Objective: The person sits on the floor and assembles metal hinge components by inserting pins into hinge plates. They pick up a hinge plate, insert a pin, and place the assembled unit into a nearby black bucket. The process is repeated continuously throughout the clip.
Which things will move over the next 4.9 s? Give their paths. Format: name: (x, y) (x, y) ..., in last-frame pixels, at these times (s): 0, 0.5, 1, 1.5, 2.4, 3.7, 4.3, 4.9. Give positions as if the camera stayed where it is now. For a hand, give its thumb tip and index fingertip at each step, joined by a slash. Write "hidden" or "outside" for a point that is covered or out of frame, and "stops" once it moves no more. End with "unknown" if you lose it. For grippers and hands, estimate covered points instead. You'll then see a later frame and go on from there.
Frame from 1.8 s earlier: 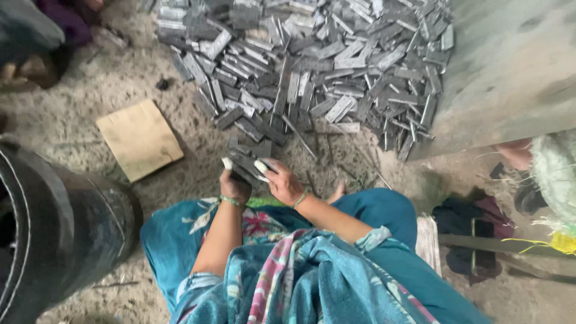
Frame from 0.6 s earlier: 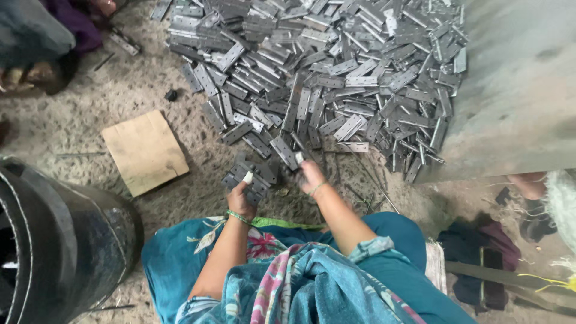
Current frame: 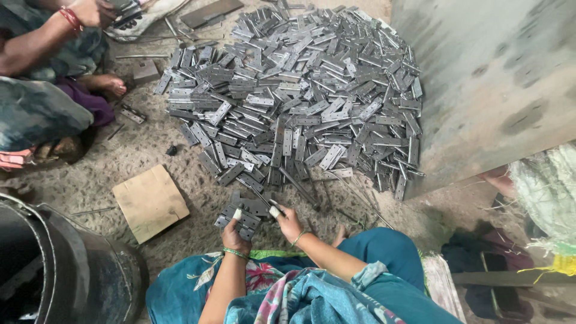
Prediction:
stack of steel hinges: (237, 221) (238, 221) (240, 218) (237, 214) (246, 213) (242, 217) (235, 216) (234, 214)
steel hinge: (262, 198) (267, 210) (257, 215) (256, 211) (273, 213) hidden hidden hidden
steel hinge: (316, 157) (316, 157) (316, 157) (316, 157) (316, 157) (313, 151) (292, 172) (277, 198)
left hand: (237, 215)/(238, 210) (241, 215)/(240, 210) (250, 219)/(240, 210) (251, 218)/(240, 209) (260, 218)/(250, 206) (247, 214)/(242, 202) (233, 211)/(237, 200) (234, 209)/(232, 204)
right hand: (272, 211)/(270, 206) (274, 212)/(274, 209) (266, 224)/(264, 221) (269, 220)/(265, 220) (288, 215)/(285, 217) (300, 173)/(306, 162) (302, 174)/(298, 174) (285, 209)/(285, 207)

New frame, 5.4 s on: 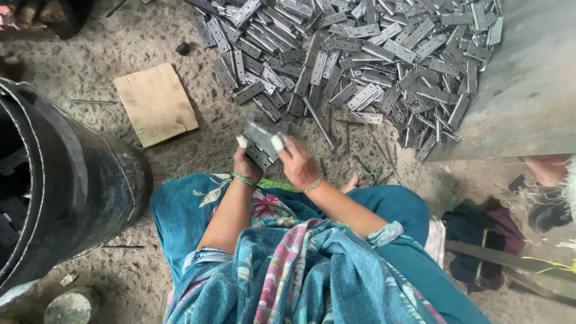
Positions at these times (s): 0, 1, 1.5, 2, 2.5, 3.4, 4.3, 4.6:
stack of steel hinges: (258, 148) (282, 165) (277, 135) (278, 138) stops
thick metal rod: (319, 122) (319, 122) (319, 122) (319, 122) (311, 120) (268, 136) (277, 128) (301, 124)
left hand: (243, 141)/(255, 133) (290, 165)/(287, 157) (290, 142)/(277, 128) (281, 143)/(276, 126) (279, 141)/(272, 125) stops
right hand: (283, 156)/(278, 144) (291, 176)/(287, 169) (285, 157)/(287, 135) (295, 145)/(294, 127) (312, 139)/(315, 136) (286, 161)/(284, 152) (292, 154)/(292, 143) (310, 143)/(313, 132)

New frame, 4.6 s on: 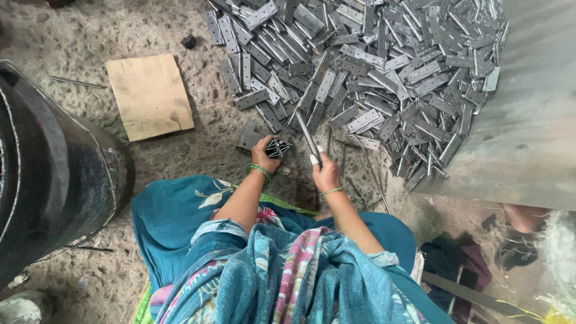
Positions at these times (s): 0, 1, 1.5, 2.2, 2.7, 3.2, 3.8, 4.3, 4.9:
stack of steel hinges: (277, 148) (197, 160) hidden hidden hidden hidden hidden hidden hidden
thick metal rod: (309, 139) (306, 159) (313, 168) (334, 162) stops
long bent wire hook: (373, 175) (373, 175) (373, 175) (373, 175) (373, 175) (373, 175) (373, 175) (386, 168) (393, 170)
left hand: (280, 150)/(277, 136) (224, 172)/(198, 138) outside (249, 156)/(230, 129) (232, 154)/(216, 135) (238, 156)/(229, 137) (247, 155)/(240, 137) (250, 154)/(246, 136) (253, 159)/(250, 142)
right hand: (313, 158)/(318, 147) (315, 164)/(323, 149) (317, 165)/(320, 149) (347, 183)/(348, 172) (380, 185)/(382, 180) (385, 203)/(385, 197) (380, 207)/(385, 204) (385, 200)/(383, 192) (388, 202)/(392, 189)

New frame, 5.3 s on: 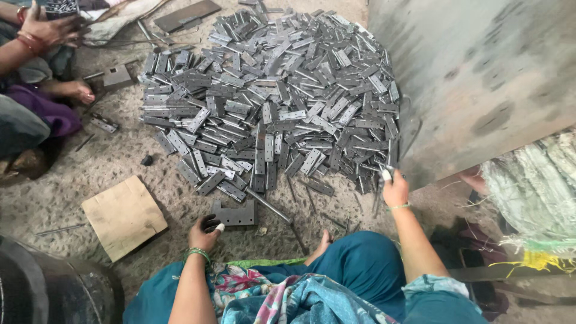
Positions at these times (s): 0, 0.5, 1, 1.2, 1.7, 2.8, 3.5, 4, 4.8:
long bent wire hook: (396, 148) (284, 119) (272, 132) (285, 144) (299, 180) (304, 136) (330, 192) (315, 138) (332, 185)
left hand: (221, 229)/(215, 214) (242, 226)/(231, 202) (248, 220)/(252, 210) (261, 220)/(265, 215) (244, 232)/(245, 217) (244, 232)/(242, 217) stops
right hand: (385, 173)/(386, 164) (271, 138)/(268, 134) (261, 167)/(263, 155) (256, 200)/(256, 185) (300, 197)/(305, 186) (321, 165)/(324, 159) (380, 226)/(371, 207) (331, 168)/(336, 159) (375, 226)/(370, 210)

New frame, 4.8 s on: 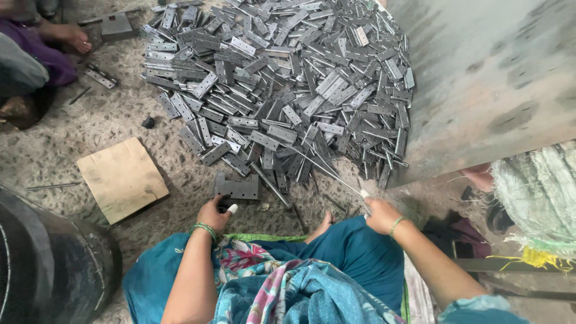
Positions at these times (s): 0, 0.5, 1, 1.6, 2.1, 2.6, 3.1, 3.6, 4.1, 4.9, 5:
long bent wire hook: (331, 171) (363, 106) (341, 140) (347, 140) (311, 140) (341, 156) (375, 167) (366, 164) stops
open steel hinges: hidden hidden hidden hidden hidden hidden hidden hidden hidden (262, 183) (252, 192)
left hand: (232, 211)/(229, 195) (228, 209)/(225, 194) (232, 209)/(229, 193) (232, 210)/(227, 195) (229, 209)/(226, 196) (226, 209)/(222, 197) (224, 210)/(220, 196) (241, 212)/(240, 192) (230, 212)/(229, 197) (240, 204)/(234, 192) (242, 202)/(236, 190)
right hand: (368, 215)/(364, 198) (363, 141)/(373, 134) (358, 185)/(361, 169) (371, 189)/(381, 172) (333, 180)/(334, 166) (375, 204)/(377, 187) (386, 222)/(393, 203) (292, 183)/(286, 169) (271, 184)/(265, 175) (267, 191)/(265, 181) (260, 200)/(256, 190)

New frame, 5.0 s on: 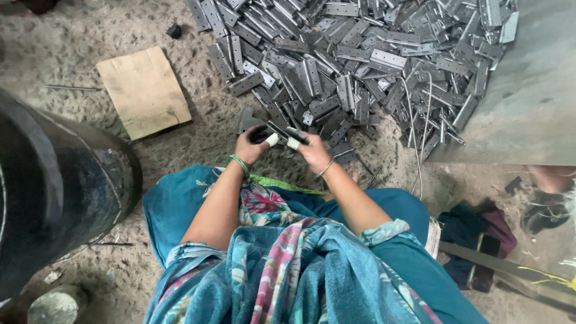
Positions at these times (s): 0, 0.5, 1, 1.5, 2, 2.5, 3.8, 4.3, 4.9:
open steel hinges: (284, 133) (276, 136) (273, 138) (247, 130) (247, 135) (253, 137) (249, 133) (256, 142) (249, 138)
steel hinge: hidden hidden hidden (350, 127) (342, 124) (326, 124) hidden hidden hidden
left hand: (272, 141)/(267, 127) (268, 140)/(265, 128) (261, 135)/(263, 127) (242, 126)/(251, 116) (247, 128)/(250, 122) (251, 127)/(254, 120) (245, 123)/(259, 115) (255, 134)/(258, 126) (255, 133)/(252, 125)
right hand: (291, 144)/(288, 132) (289, 140)/(285, 135) (287, 140)/(280, 139) (335, 130)/(360, 123) (335, 129)/(360, 118) (322, 122)/(326, 111) (329, 101)/(324, 91) (290, 147)/(286, 132) (308, 95)/(323, 84)

